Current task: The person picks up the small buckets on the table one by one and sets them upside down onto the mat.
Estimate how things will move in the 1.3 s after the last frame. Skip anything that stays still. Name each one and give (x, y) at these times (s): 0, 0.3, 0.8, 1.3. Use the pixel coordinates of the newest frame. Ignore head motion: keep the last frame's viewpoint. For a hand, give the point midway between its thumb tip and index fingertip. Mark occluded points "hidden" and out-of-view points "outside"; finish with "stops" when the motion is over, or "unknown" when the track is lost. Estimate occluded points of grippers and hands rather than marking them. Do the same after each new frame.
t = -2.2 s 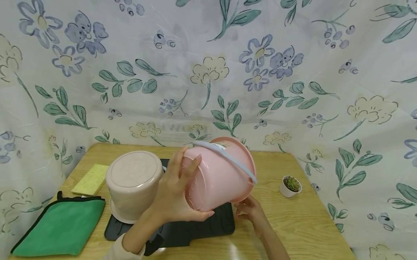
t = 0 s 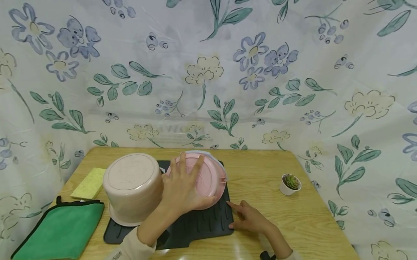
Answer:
left hand: (205, 176) (206, 172) (208, 166) (211, 161)

